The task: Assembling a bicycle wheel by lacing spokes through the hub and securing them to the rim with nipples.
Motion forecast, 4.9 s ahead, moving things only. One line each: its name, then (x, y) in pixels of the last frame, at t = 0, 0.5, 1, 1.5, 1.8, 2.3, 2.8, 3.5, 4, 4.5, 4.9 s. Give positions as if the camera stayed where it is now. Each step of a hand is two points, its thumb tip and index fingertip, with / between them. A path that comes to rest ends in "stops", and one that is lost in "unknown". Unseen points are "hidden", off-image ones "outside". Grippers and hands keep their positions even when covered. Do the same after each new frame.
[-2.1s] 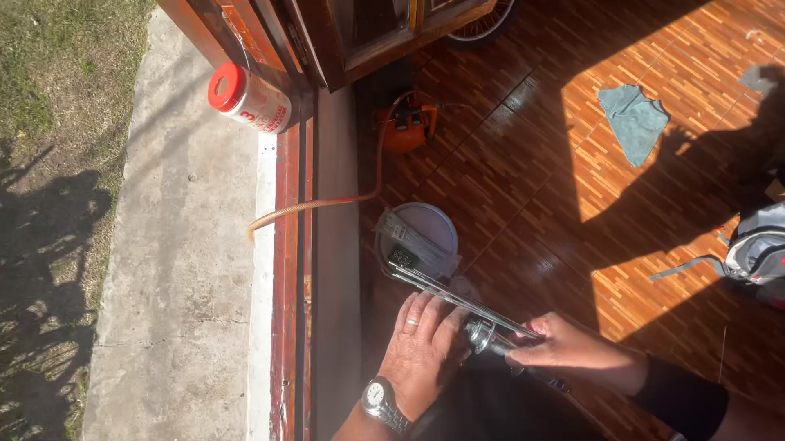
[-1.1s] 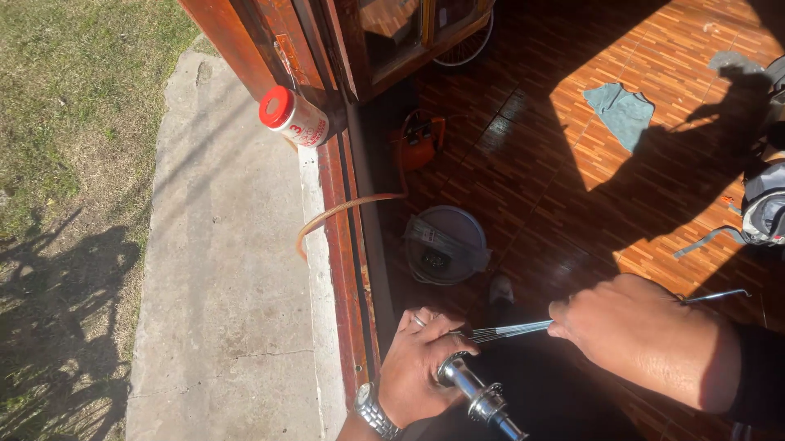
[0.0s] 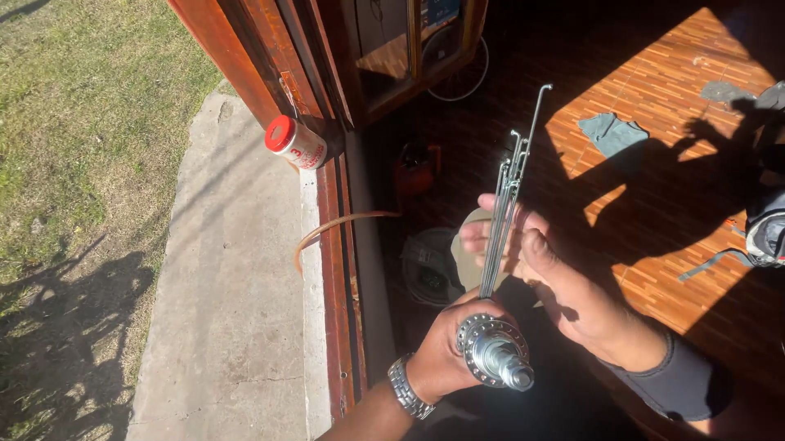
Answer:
silver bicycle hub: (493, 352) (480, 302) (441, 324) (433, 246) (429, 248) (381, 236) (392, 250) (406, 267) (417, 267) stops
bundle of spokes: (504, 211) (607, 160) (560, 221) (479, 211) (462, 227) (478, 177) (450, 189) (498, 168) (495, 156) (509, 153) (505, 161)
single metal spoke: hidden hidden hidden hidden hidden (421, 237) (455, 212) (458, 201) (458, 199) (472, 184) (468, 200)
left hand: (513, 380)/(509, 332) (505, 317)/(506, 290) (464, 333)/(454, 309) (473, 247)/(458, 230) (466, 246)/(454, 241) (423, 233)/(407, 232) (408, 268)/(395, 237) (408, 296)/(405, 247) (421, 290)/(415, 246) stops
right hand: (536, 237)/(486, 202) (591, 170)/(570, 179) (529, 245)/(514, 242) (501, 254)/(489, 260) (493, 268)/(482, 273) (482, 199)/(479, 206) (459, 230)/(454, 230) (444, 219)/(444, 209) (454, 203)/(457, 199) (468, 192)/(477, 187) (463, 211)/(468, 201)

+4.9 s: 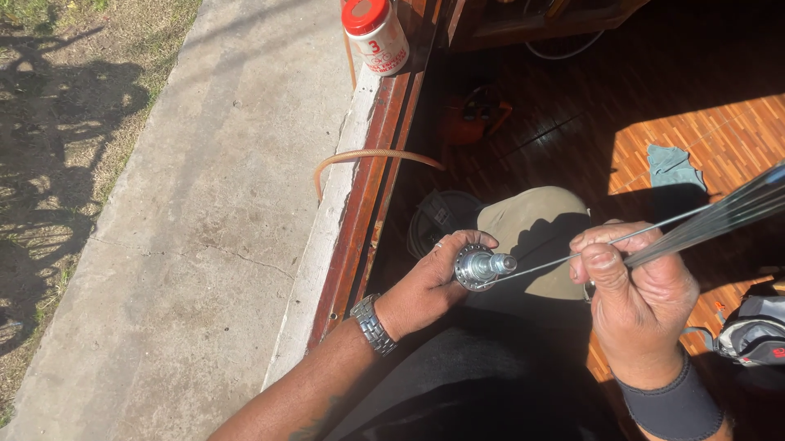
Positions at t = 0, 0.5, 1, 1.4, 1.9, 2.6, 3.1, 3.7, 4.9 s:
silver bicycle hub: (478, 267) (467, 262) (437, 255) (440, 272) (442, 265) (443, 259) (441, 259) (415, 252) (446, 270)
bundle of spokes: (699, 228) (463, 234) (504, 209) (456, 221) (454, 224) (456, 220) (468, 213) (505, 267) (606, 302)
single metal spoke: (607, 243) (538, 226) hidden hidden hidden hidden hidden hidden hidden
single metal spoke: hidden hidden hidden hidden hidden (419, 207) (422, 217) (462, 268) (605, 294)
left hand: (469, 288)/(493, 243) (449, 291)/(484, 244) (421, 220)/(457, 220) (444, 235)/(459, 238) (437, 232)/(448, 242) (432, 228)/(437, 253) (429, 227)/(438, 248) (417, 211)/(416, 245) (415, 243)/(445, 220)
right hand: (591, 251)/(607, 245) (496, 262)/(497, 246) (531, 261)/(509, 261) (490, 266)/(472, 271) (482, 267)/(470, 269) (480, 267)/(471, 263) (483, 259)/(473, 264) (473, 291)/(477, 279) (694, 297)/(687, 296)

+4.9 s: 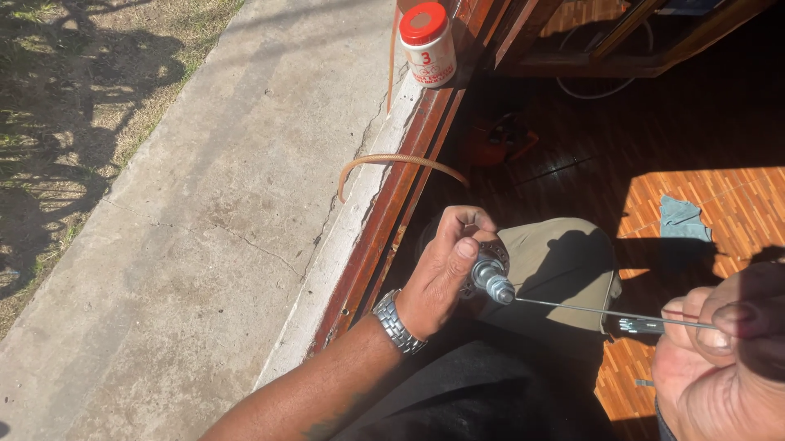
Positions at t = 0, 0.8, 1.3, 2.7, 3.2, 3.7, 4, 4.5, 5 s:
silver bicycle hub: (489, 274) (494, 276) (491, 265) (487, 294) (483, 288) (471, 280) (477, 278) stops
bundle of spokes: (650, 326) (709, 298) (626, 199) (503, 238) (509, 236) (538, 202) (507, 242) (702, 304) (684, 264)
single metal spoke: (650, 318) (623, 293) (594, 260) hidden hidden hidden hidden hidden hidden
single metal spoke: hidden hidden hidden hidden (483, 224) (494, 257) (504, 280) (629, 291) (617, 260)
left hand: (468, 243)/(490, 228) (483, 244)/(498, 234) (479, 234)/(491, 226) (499, 256)/(504, 262) (497, 251)/(495, 267) (486, 236)/(481, 263) (496, 238)/(486, 261) (483, 233)/(494, 249) (485, 230)/(496, 248)
right hand: (743, 332)/(736, 330) (662, 289)/(659, 291) (539, 289)/(562, 282) (533, 281)/(517, 293) (526, 283)/(513, 284) (545, 240)/(537, 254) (501, 279)/(501, 283) (622, 291)/(636, 276) (582, 265)/(594, 257)

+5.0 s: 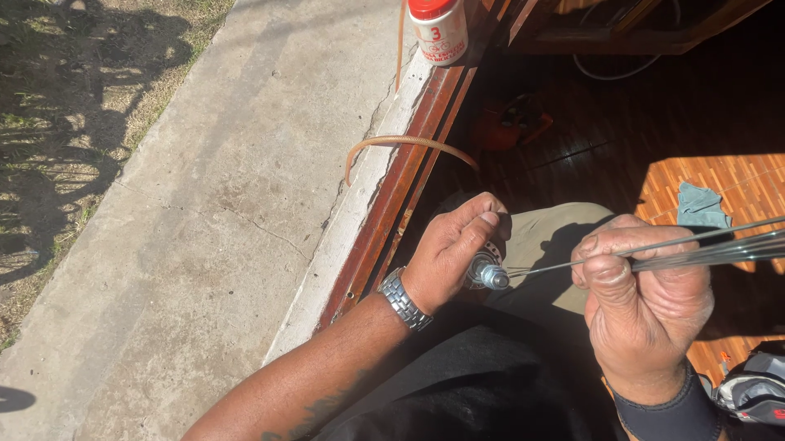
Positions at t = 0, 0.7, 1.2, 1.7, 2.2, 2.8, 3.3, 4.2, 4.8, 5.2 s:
silver bicycle hub: (487, 271) (471, 249) (483, 259) (485, 228) (469, 251) (472, 252) (474, 250) (473, 249) (468, 244) (483, 256)
bundle of spokes: (705, 256) (588, 221) (481, 168) (500, 158) (499, 198) (502, 202) (498, 217) (709, 243) (577, 217) (488, 159)
single metal spoke: (632, 251) (534, 245) hidden hidden hidden hidden hidden hidden hidden hidden
single metal spoke: hidden hidden hidden hidden hidden (471, 195) (503, 258) (627, 235) (500, 244) hidden
left hand: (492, 218)/(504, 236) (471, 199)/(488, 206) (486, 192)/(504, 217) (474, 176)/(503, 187) (490, 202)/(486, 211) (481, 199)/(479, 232) (492, 193)/(483, 233) (460, 189)/(489, 193) (456, 185)/(482, 188) (482, 181)/(515, 196)
right hand: (594, 256)/(607, 247) (544, 252)/(554, 202) (509, 246)/(487, 243) (498, 226)/(490, 230) (524, 236)/(505, 238) (517, 242)/(507, 250) (500, 255)/(498, 259) (601, 237)/(609, 232) (544, 241)/(542, 222) (504, 228)/(493, 251)

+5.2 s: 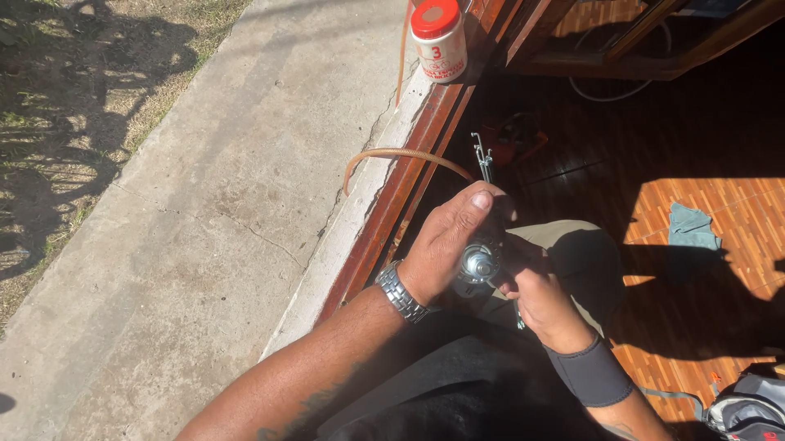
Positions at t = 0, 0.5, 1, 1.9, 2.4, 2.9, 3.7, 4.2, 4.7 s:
silver bicycle hub: (478, 265) (492, 226) (476, 253) (475, 261) (480, 259) (478, 254) (479, 261) (479, 264) (467, 253)
bundle of spokes: (486, 172) (509, 166) (484, 199) (495, 210) (499, 206) (500, 222) (707, 259) (506, 257) (572, 212)
single metal spoke: hidden hidden hidden (476, 198) (480, 198) (503, 253) (634, 249) (573, 226) hidden
left hand: (479, 191)/(511, 207) (484, 177)/(506, 191) (497, 205)/(495, 214) (494, 212)/(477, 247) (492, 207)/(479, 243) (491, 202)/(475, 238) (475, 203)/(492, 216) (475, 201)/(487, 216) (477, 202)/(484, 205)
right hand: (500, 239)/(488, 261) (510, 219)/(497, 233) (509, 235)/(498, 238) (507, 246)/(502, 249) (507, 242)/(500, 248) (498, 253)/(500, 253) (602, 250)/(604, 247) (501, 262)/(506, 250) (589, 245)/(567, 218)

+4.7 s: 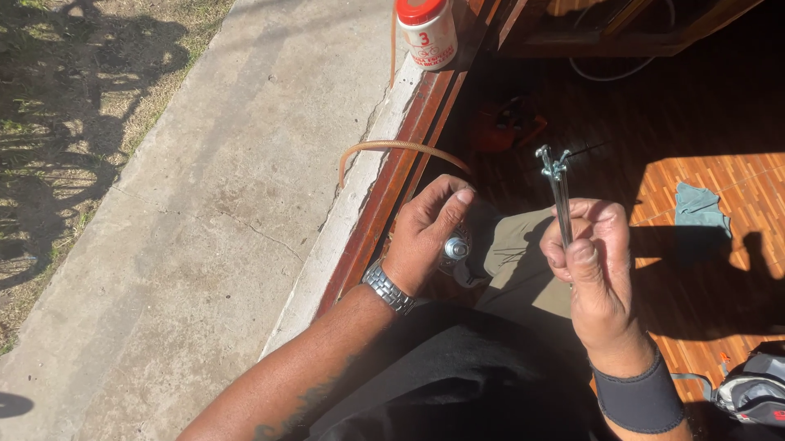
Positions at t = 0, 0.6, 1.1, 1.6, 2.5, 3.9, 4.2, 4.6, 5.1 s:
silver bicycle hub: (456, 250) (469, 268) (465, 256) (468, 265) (466, 266) (460, 248) (460, 256) stops
bundle of spokes: (562, 206) (494, 202) (491, 218) (665, 248) (492, 258) (496, 185) (479, 198) (483, 199) (522, 176)
single metal spoke: hidden (468, 186) (487, 224) (628, 240) (531, 209) hidden hidden hidden hidden
single metal spoke: hidden hidden hidden hidden hidden hidden hidden (464, 189) (481, 232)
left hand: (465, 197)/(474, 200) (490, 210)/(488, 232) (480, 200)/(476, 224) (479, 216)/(488, 224) (474, 210)/(481, 208) (479, 194)/(478, 201) (478, 200)/(476, 214) (473, 198)/(468, 221) (467, 198)/(461, 223)
right hand: (579, 240)/(557, 211) (514, 238)/(502, 244) (497, 246)/(497, 254) (565, 258)/(568, 249) (483, 258)/(486, 237) (515, 215)/(497, 224) (500, 228)/(493, 242) (498, 234)/(489, 240) (531, 210)/(515, 222)

